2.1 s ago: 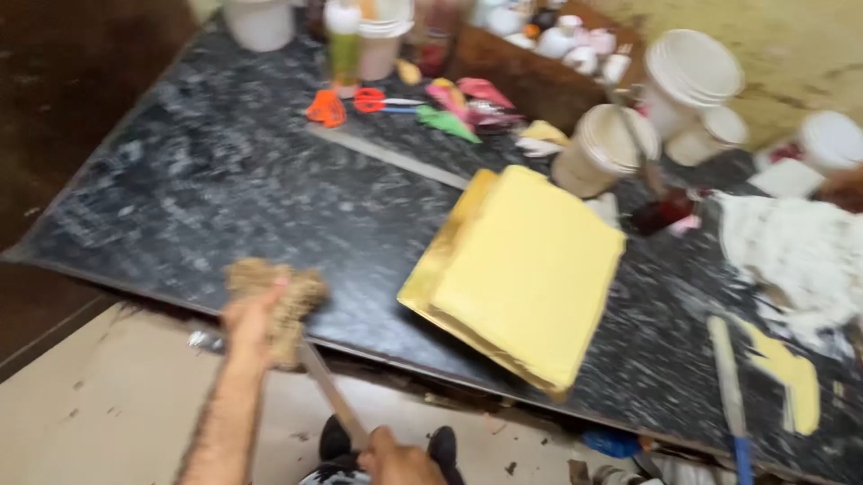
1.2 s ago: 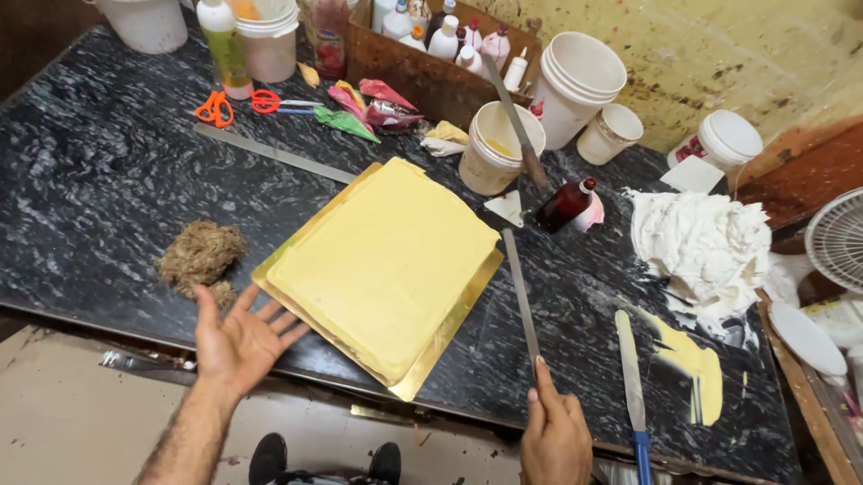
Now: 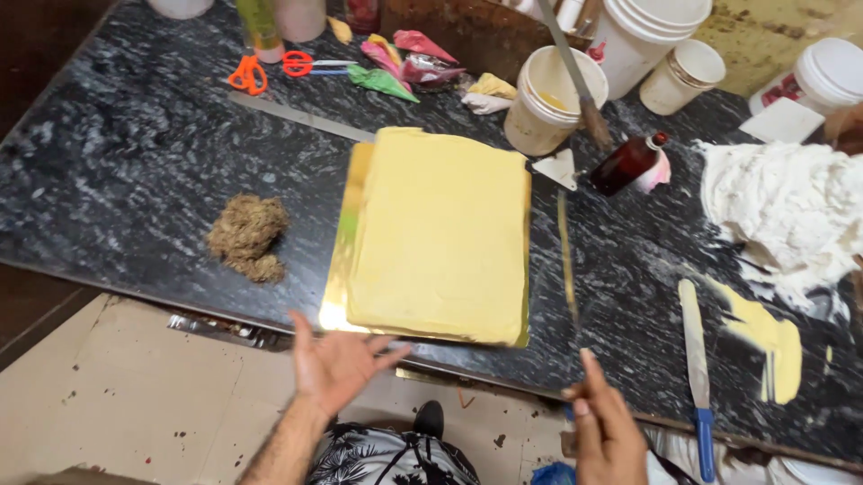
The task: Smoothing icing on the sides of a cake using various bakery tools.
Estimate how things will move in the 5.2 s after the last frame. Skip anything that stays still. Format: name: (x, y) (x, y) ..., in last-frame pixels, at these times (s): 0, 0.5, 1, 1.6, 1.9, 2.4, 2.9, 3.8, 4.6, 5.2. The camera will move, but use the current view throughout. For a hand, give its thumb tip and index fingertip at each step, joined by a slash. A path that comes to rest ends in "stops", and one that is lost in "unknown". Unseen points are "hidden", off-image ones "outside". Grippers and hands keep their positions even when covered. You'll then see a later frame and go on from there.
yellow iced cake on gold board: (434, 238) (433, 248) (435, 245) (445, 252) (448, 252) (435, 249) (436, 236) (441, 244) (438, 244) (442, 251)
long black-handled icing knife: (569, 276) (565, 310) (444, 295) (578, 304) (507, 288) (577, 275) (572, 350) (466, 295) (574, 343) (549, 220)
left hand: (283, 308)/(365, 291) (316, 286)/(352, 273) (345, 321)/(363, 298) (281, 296)/(363, 292) (298, 304)/(377, 297) (314, 313)/(389, 307) (275, 294)/(347, 289) (306, 297)/(374, 294) (255, 257)/(334, 249) (311, 264)/(347, 259)
right hand: (579, 405)/(584, 360) (578, 415)/(584, 374) (501, 400)/(497, 356) (595, 403)/(602, 365) (532, 392)/(531, 346) (578, 375)/(587, 341) (571, 423)/(579, 394) (498, 404)/(495, 355) (588, 408)/(599, 386) (570, 304)/(575, 278)

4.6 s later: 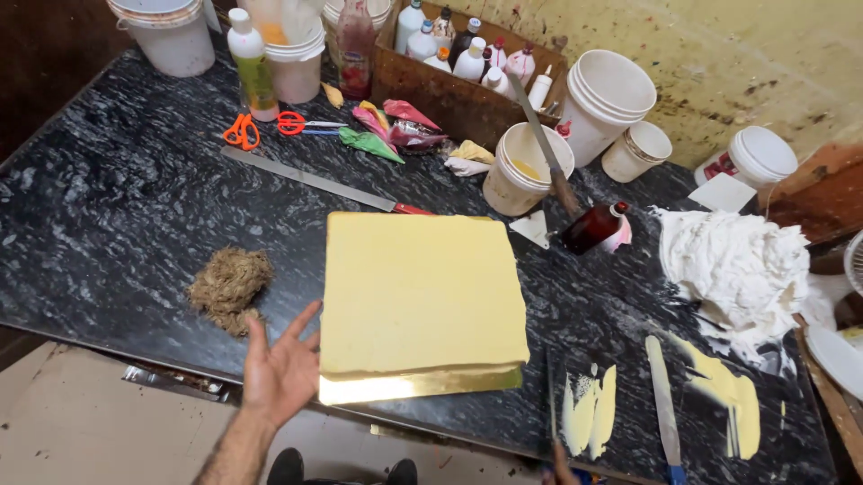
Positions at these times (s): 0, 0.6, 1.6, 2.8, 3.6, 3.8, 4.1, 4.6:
long black-handled icing knife: (552, 400) (526, 280) (401, 306) (411, 336) (521, 352) (467, 356) (435, 346) (458, 341)
left hand: (241, 310)/(319, 303) (297, 319)/(331, 313) (297, 334)/(336, 319) (317, 363)/(367, 351) (290, 357)/(365, 361) (293, 357)/(370, 362) (309, 364)/(373, 368) (266, 342)/(341, 335)
right hand: (567, 469)/(577, 445) (547, 362)/(551, 335) (442, 402)/(431, 373) (451, 454)/(442, 411) (540, 464)/(543, 418) (499, 471)/(498, 419) (487, 472)/(484, 422) unknown

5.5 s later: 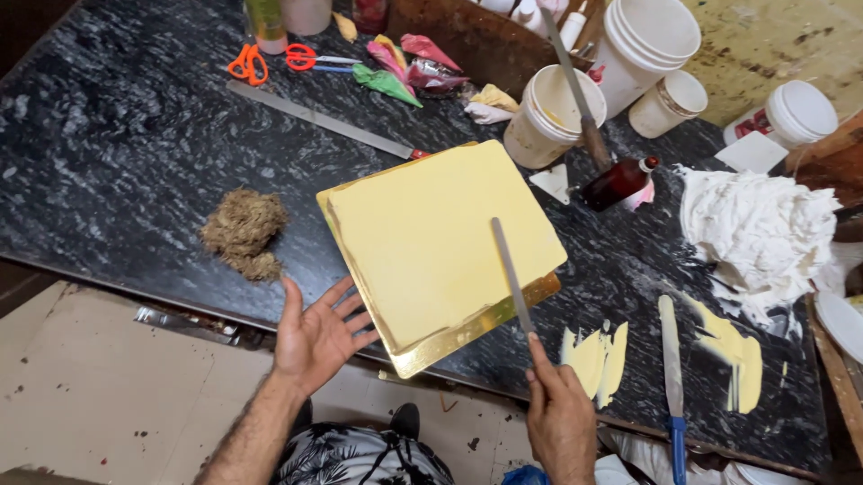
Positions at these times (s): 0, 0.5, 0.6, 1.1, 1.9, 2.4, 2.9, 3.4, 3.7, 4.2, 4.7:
yellow iced cake on gold board: (442, 251) (442, 250) (439, 249) (448, 250) (439, 250) (432, 250) (416, 237) (406, 210) (420, 213) (416, 222) (404, 190)
long black-handled icing knife: (512, 279) (394, 299) (389, 298) (558, 309) (414, 325) (554, 362) (457, 232) (432, 243) (457, 335) (456, 288) (455, 237)
left hand: (283, 278)/(357, 277) (288, 287)/(359, 282) (295, 294)/(364, 291) (276, 291)/(361, 294) (293, 299)/(375, 301) (294, 281)/(352, 272) (263, 254)/(315, 234) (259, 235)/(314, 219) (264, 239)/(316, 226) (297, 309)/(373, 293) (239, 210)/(308, 193)
right hand: (533, 375)/(533, 336) (444, 397)/(434, 353) (446, 398)/(439, 353) (565, 411)/(576, 372) (468, 435)/(461, 385) (532, 427)/(564, 386) (528, 334)/(512, 293) (535, 306)/(500, 282) (533, 406)/(517, 384) unknown

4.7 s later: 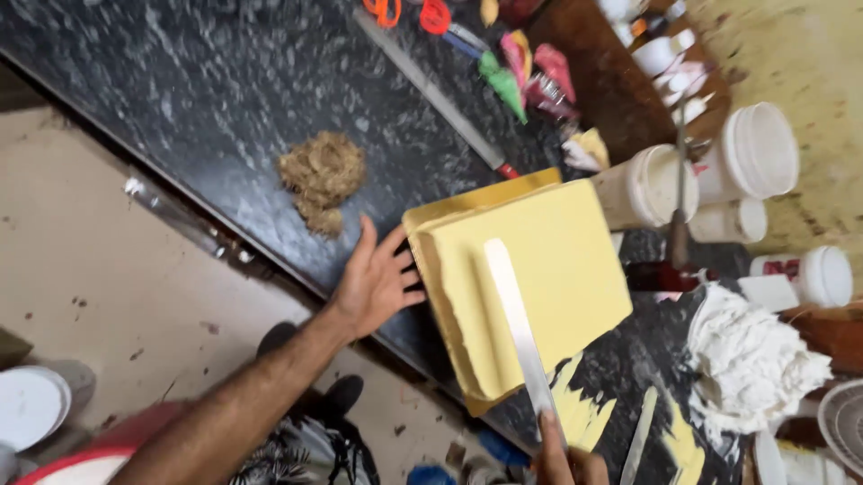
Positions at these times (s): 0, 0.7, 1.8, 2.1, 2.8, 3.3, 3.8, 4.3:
yellow iced cake on gold board: (519, 286) (532, 270) (502, 329) (503, 327) (500, 313) (487, 301) (500, 322) (500, 310)
long black-handled icing knife: (519, 327) (442, 386) (466, 359) (477, 346) (615, 430) (610, 430) (463, 385) (461, 445)
left hand: (360, 218)/(418, 218) (380, 176)/(433, 191) (344, 343)/(384, 303) (341, 344)/(381, 302) (349, 314)/(386, 284) (330, 345)/(382, 310) (316, 345)/(368, 298) (325, 327)/(371, 284)
right hand: (556, 463)/(555, 433) (504, 479)/(492, 454) unknown

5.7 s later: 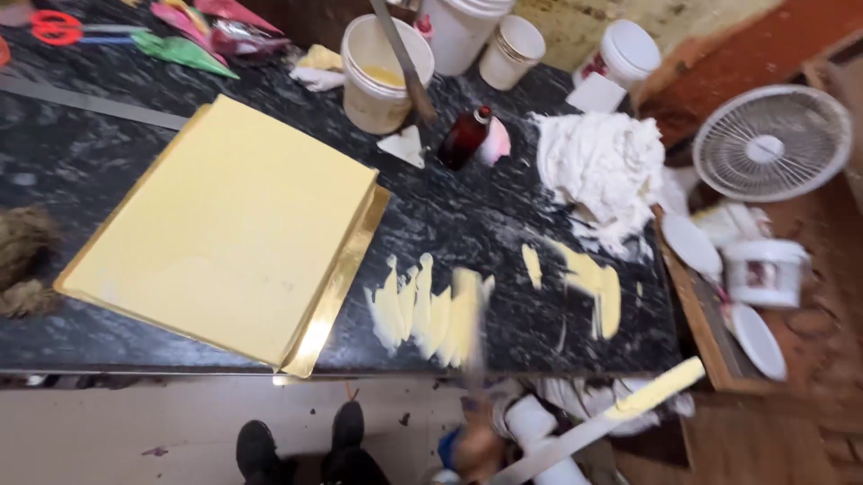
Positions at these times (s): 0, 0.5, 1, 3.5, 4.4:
long black-handled icing knife: (600, 424) (565, 400) (520, 383) hidden (444, 320)
blue-handled palette spatula: (471, 344) (542, 338) (377, 377) (542, 301) (509, 331)
left hand: (484, 455)/(463, 454) (472, 372)/(449, 363) (420, 468)/(433, 473) unknown
right hand: (470, 450)/(476, 424) (524, 378)/(531, 366) (451, 458)/(456, 434) (531, 366)/(541, 341) (589, 355)/(588, 330)

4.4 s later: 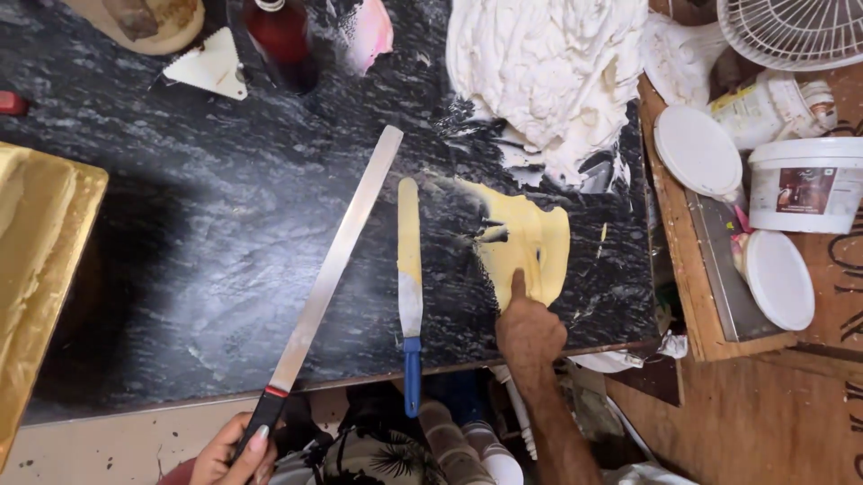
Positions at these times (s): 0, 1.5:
long black-handled icing knife: (330, 273) (368, 286)
right hand: (516, 308)/(520, 272) (456, 381)/(479, 331)

